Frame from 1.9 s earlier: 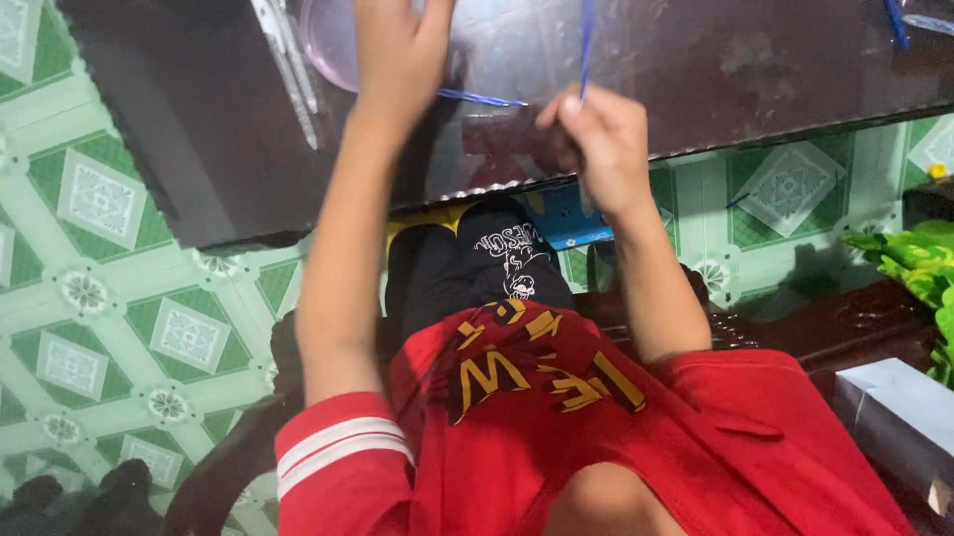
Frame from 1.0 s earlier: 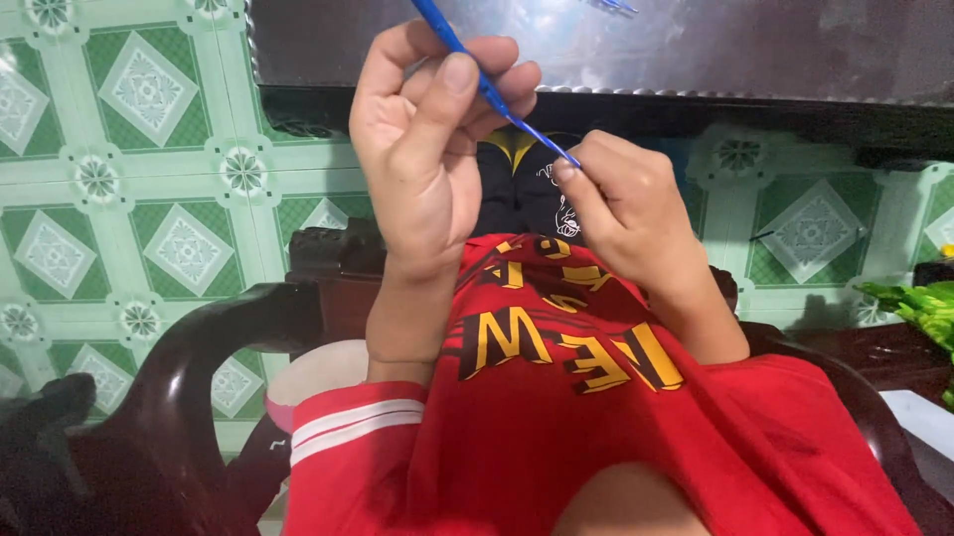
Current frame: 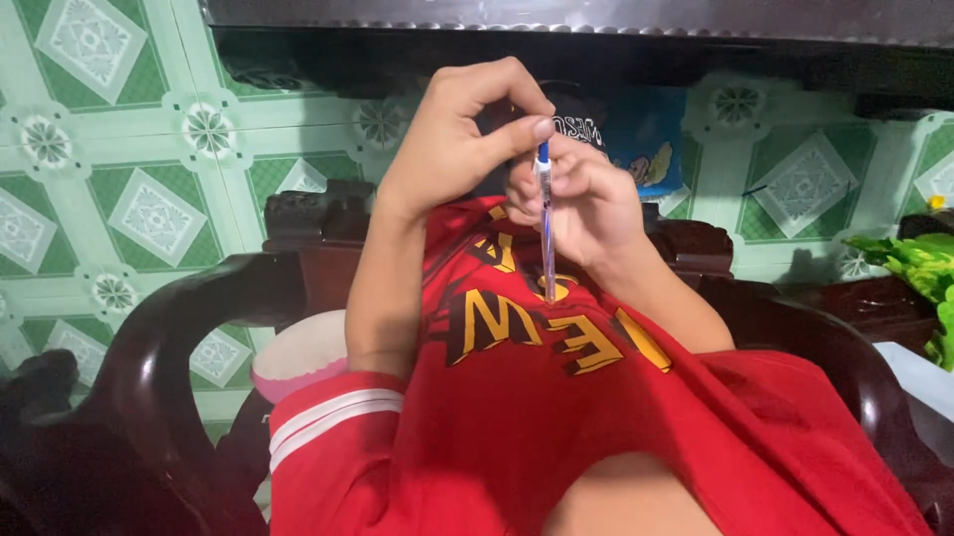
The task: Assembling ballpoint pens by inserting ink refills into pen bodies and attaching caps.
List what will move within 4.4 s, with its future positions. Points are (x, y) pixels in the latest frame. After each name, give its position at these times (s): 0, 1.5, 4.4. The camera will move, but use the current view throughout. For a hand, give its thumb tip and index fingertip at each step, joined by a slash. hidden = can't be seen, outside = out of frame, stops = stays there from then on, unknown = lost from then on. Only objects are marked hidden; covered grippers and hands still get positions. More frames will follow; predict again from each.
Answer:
clear pen barrel with white grip: (547, 223) (603, 235) (483, 250)
blue pen cap section: (543, 149) (575, 237) (394, 294)
left hand: (553, 120)/(542, 127) (588, 261)/(510, 253) (278, 307)/(312, 289)
right hand: (552, 187)/(536, 161) (622, 252)/(609, 227) (548, 228)/(525, 129)

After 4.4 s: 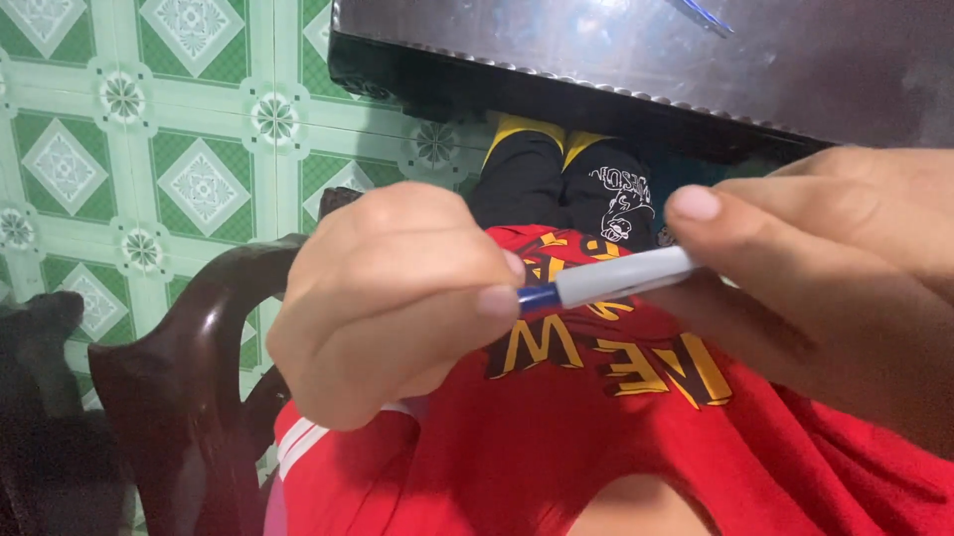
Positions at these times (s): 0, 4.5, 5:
left hand: (458, 287)/(504, 277) outside outside

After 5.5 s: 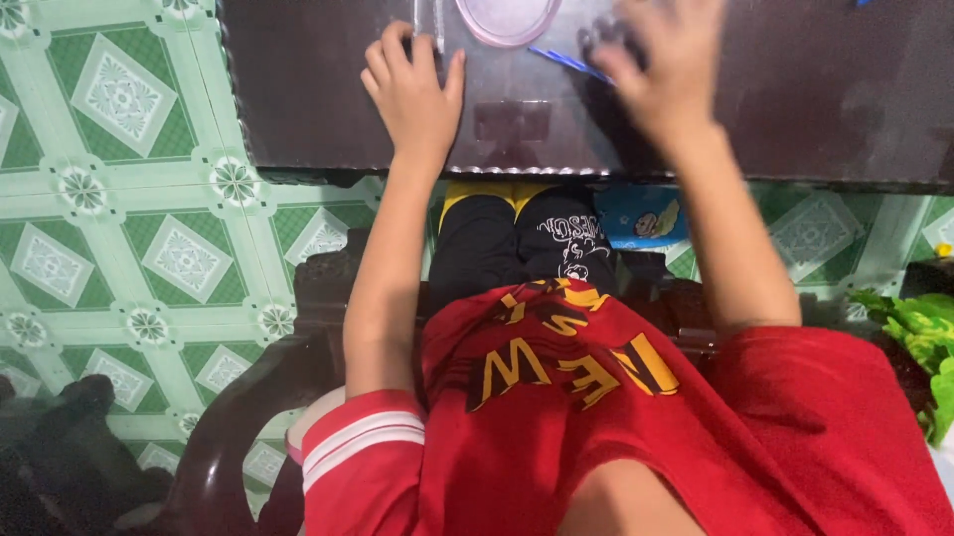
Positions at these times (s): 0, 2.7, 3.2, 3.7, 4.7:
clear pen barrel with white grip: (417, 16) (430, 29) (311, 165) (464, 146) (556, 97)
blue ink refill: (574, 63) hidden hidden hidden (628, 211)
round pink plastic container: (508, 12) hidden (326, 18) (355, 44) (355, 44)
left hand: (458, 48)/(431, 51) (541, 22)/(560, 30) (366, 48)/(334, 56) (412, 60)/(409, 54) (500, 68)/(502, 69)

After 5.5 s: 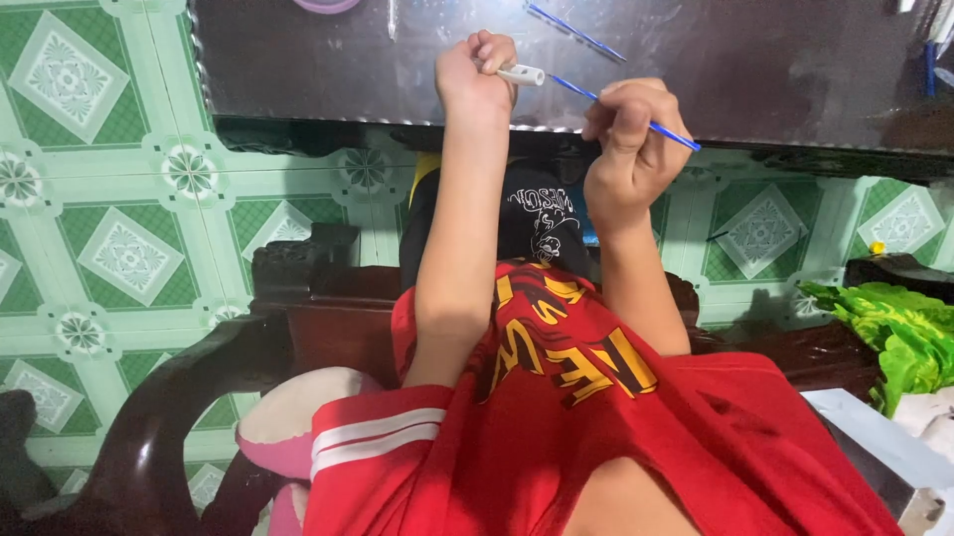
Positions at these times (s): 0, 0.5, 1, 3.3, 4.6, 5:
clear pen barrel with white grip: (517, 73) (508, 88) (609, 105) (666, 70) (616, 184) (612, 179)
blue ink refill: (623, 112) (602, 121) (680, 104) hidden (602, 172) (599, 169)
left hand: (477, 51)/(474, 41) (470, 73)/(465, 64) (549, 92)/(558, 101) outside (535, 133)/(549, 140) (544, 132)/(555, 141)
right hand: (637, 107)/(602, 103) (615, 115)/(584, 114) (667, 100)/(658, 54) (664, 73)/(678, 80) (624, 191)/(596, 169) (624, 185)/(595, 166)

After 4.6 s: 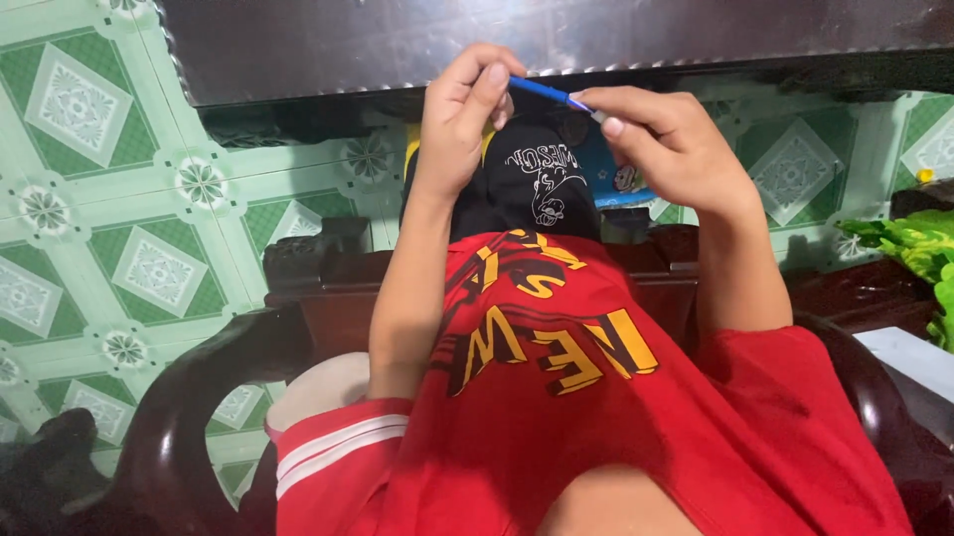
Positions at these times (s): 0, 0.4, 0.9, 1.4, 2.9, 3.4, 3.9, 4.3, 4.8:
blue pen cap section: (538, 89) (544, 92) (549, 89) (568, 95) hidden hidden hidden hidden hidden
left hand: (501, 69)/(520, 77) (510, 66)/(526, 77) (516, 68)/(535, 76) (551, 86)/(555, 72) outside outside (416, 16)/(421, 24) (420, 41)/(428, 40) (423, 74)/(427, 65)

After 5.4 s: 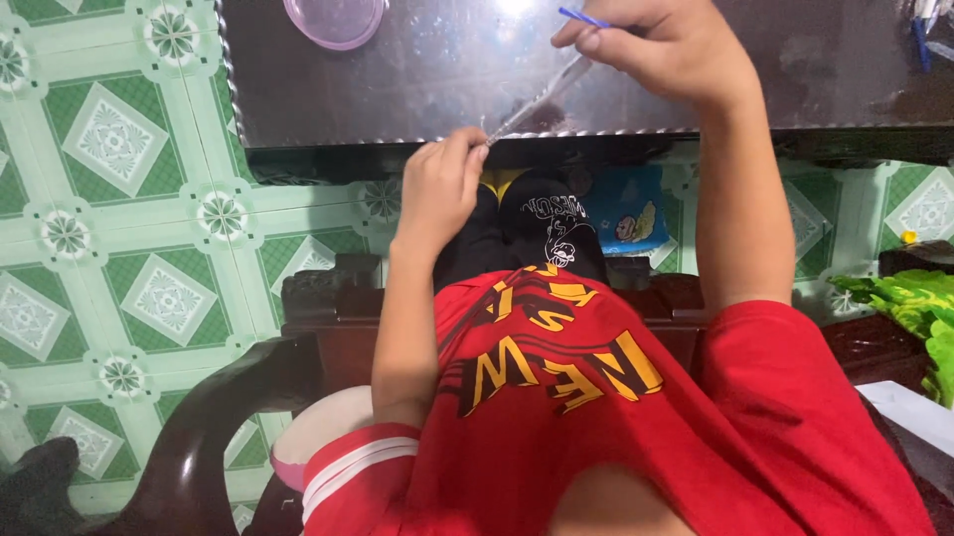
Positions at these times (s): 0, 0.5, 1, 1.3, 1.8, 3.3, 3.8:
clear pen barrel with white grip: (540, 98) (564, 134) (568, 143) (570, 136) (577, 131) (504, 12) (438, 14)
blue ink refill: (586, 19) (737, 56) (699, 88) (695, 90) (694, 89) (504, 13) (441, 7)
left hand: (479, 149)/(482, 142) (515, 168)/(519, 158) (515, 170)/(520, 160) (515, 166)/(520, 155) (521, 168)/(525, 157) (503, 68)/(518, 34) (439, 46)/(463, 56)
right hand: (580, 38)/(566, 41) (765, 44)/(681, 64) (794, 52)/(689, 72) (789, 54)/(684, 78) (771, 34)/(687, 76) unknown

